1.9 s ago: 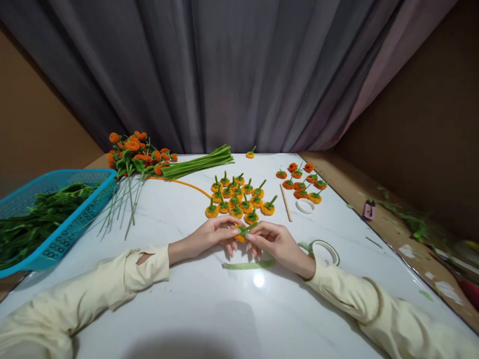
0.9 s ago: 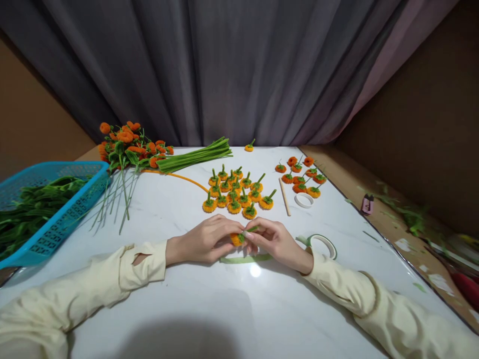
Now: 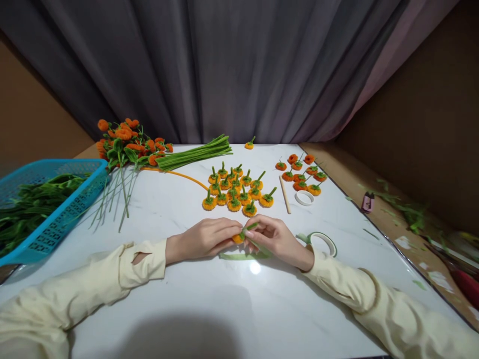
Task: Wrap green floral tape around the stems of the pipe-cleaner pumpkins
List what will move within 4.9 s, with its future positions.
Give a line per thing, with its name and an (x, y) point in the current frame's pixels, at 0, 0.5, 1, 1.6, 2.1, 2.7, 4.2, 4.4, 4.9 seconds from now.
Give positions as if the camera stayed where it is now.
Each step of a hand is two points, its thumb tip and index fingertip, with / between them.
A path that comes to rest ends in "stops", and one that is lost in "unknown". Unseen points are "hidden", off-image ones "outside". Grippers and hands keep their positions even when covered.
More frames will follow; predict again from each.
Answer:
orange pipe-cleaner pumpkin with green stem: (239, 237) (239, 238) (239, 238) (239, 239) (239, 240) (239, 241) (234, 227) (232, 219) (235, 231)
strip of green floral tape: (244, 256) (244, 257) (244, 256) (244, 256) (244, 256) (243, 256) (243, 239) (234, 241) (244, 235)
left hand: (234, 241)/(247, 235) (234, 243)/(246, 236) (235, 244)/(247, 234) (234, 244)/(245, 237) (235, 244)/(243, 240) (234, 243)/(244, 243) (238, 231)/(238, 224) (236, 226)/(233, 215) (232, 235)/(238, 222)
right hand: (245, 233)/(247, 233) (247, 232)/(246, 233) (245, 233)/(246, 233) (245, 235)/(246, 233) (245, 239)/(246, 233) (246, 241)/(250, 238) (249, 232)/(248, 235) (248, 230)/(247, 233) (248, 232)/(241, 223)

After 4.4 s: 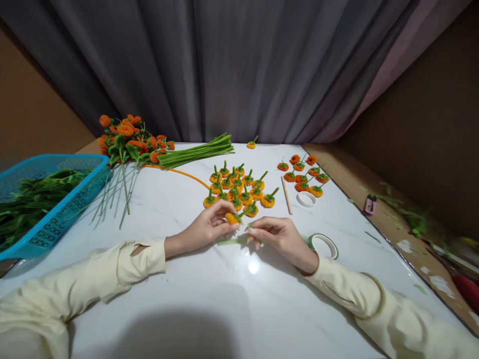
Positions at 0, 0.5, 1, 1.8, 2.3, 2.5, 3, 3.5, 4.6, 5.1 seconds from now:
orange pipe-cleaner pumpkin with green stem: (234, 218) (237, 230) (239, 235) (241, 236) stops
strip of green floral tape: (236, 240) (245, 235) (246, 233) (247, 231) (247, 235) stops
left hand: (237, 225)/(235, 215) (233, 235)/(240, 221) (233, 238)/(245, 228) (236, 240)/(250, 233) (235, 242)/(248, 238) (235, 243)/(249, 239) (237, 244)/(246, 236) (236, 243)/(247, 237) (236, 244)/(246, 243) (235, 244)/(246, 237)
right hand: (249, 230)/(249, 233) (249, 232)/(242, 222) (248, 232)/(250, 228) (249, 232)/(250, 229) (249, 235)/(251, 234) (249, 236)/(250, 233) (249, 235)/(249, 233) (249, 235)/(250, 233) (250, 235)/(249, 234) (248, 236)/(248, 237)

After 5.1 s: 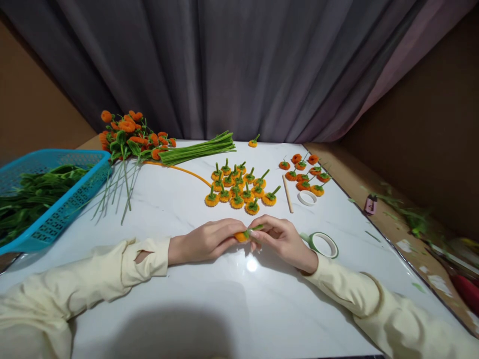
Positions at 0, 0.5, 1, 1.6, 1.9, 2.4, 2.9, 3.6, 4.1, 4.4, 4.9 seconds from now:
orange pipe-cleaner pumpkin with green stem: (243, 235) (243, 234) (240, 228) (242, 233) (242, 234) (242, 233) (241, 234) (242, 230) (243, 230) (238, 218) (241, 228)
left hand: (237, 240)/(248, 234) (237, 238)/(248, 233) (244, 234)/(246, 230) (246, 229)/(247, 230) (246, 231)/(245, 231) (247, 232)/(246, 228) (243, 239)/(244, 235) (239, 236)/(251, 216) (243, 231)/(250, 224) (241, 229)/(241, 214) (240, 237)/(246, 221)
right hand: (251, 233)/(250, 234) (252, 230)/(248, 235) (253, 231)/(249, 233) (260, 234)/(252, 237) (258, 237)/(252, 240) (251, 237)/(252, 239) (253, 235)/(250, 237) (261, 238)/(250, 238) (259, 228)/(252, 229) (256, 221)/(261, 212) (253, 228)/(252, 225)

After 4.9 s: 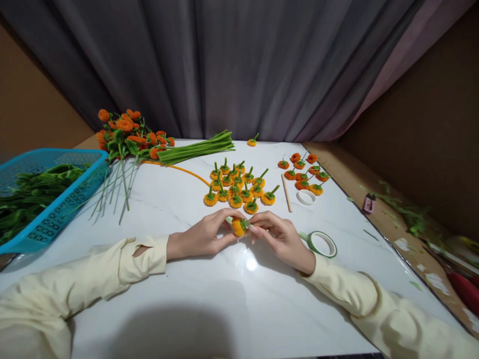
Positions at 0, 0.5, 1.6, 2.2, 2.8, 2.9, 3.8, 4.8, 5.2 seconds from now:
left hand: (238, 236)/(245, 220) (238, 237)/(247, 228) (237, 238)/(248, 231) (238, 240)/(249, 234) (237, 241)/(246, 235) (237, 241)/(247, 234) (244, 240)/(245, 233) (244, 231)/(243, 228) (243, 235)/(243, 227)

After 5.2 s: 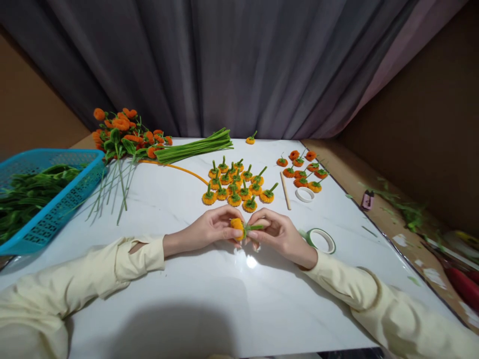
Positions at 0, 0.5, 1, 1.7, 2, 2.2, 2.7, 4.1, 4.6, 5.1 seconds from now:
strip of green floral tape: (247, 228) (244, 224) (237, 215) stops
left hand: (242, 233)/(242, 225) (240, 241)/(243, 234) (237, 240)/(247, 232) (238, 241)/(246, 228) (235, 241)/(243, 227) (234, 241)/(243, 227) (234, 237)/(248, 229) (241, 238)/(246, 231) stops

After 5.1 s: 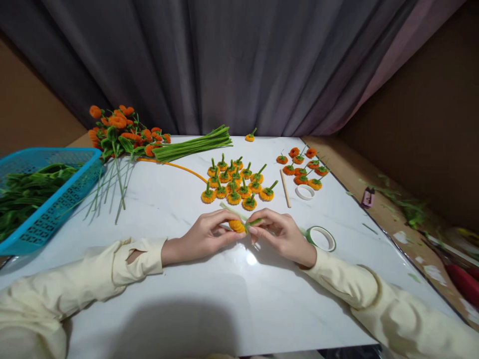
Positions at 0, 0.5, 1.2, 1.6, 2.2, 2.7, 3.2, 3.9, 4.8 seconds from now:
orange pipe-cleaner pumpkin with green stem: (239, 226) (239, 226) (239, 226) (239, 227) (239, 225) (239, 228) (239, 229) (242, 229) (237, 244)
strip of green floral tape: (234, 212) (242, 219) (246, 224) (247, 226) (248, 225) (248, 232) (247, 232) (250, 232) (247, 242)
left hand: (242, 235)/(244, 228) (244, 226)/(243, 224) (243, 228)/(243, 226) (244, 228)/(243, 227) (244, 226)/(242, 228) (244, 229)/(242, 231) (244, 230)/(243, 232) (243, 241)/(252, 219) (247, 245)/(244, 246)
right hand: (250, 228)/(249, 226) (252, 229)/(252, 225) (251, 230)/(251, 227) (250, 231)/(251, 228) (249, 229)/(254, 227) (252, 234)/(251, 237) (262, 244)/(245, 239) (251, 234)/(260, 240) (249, 246)/(252, 254)

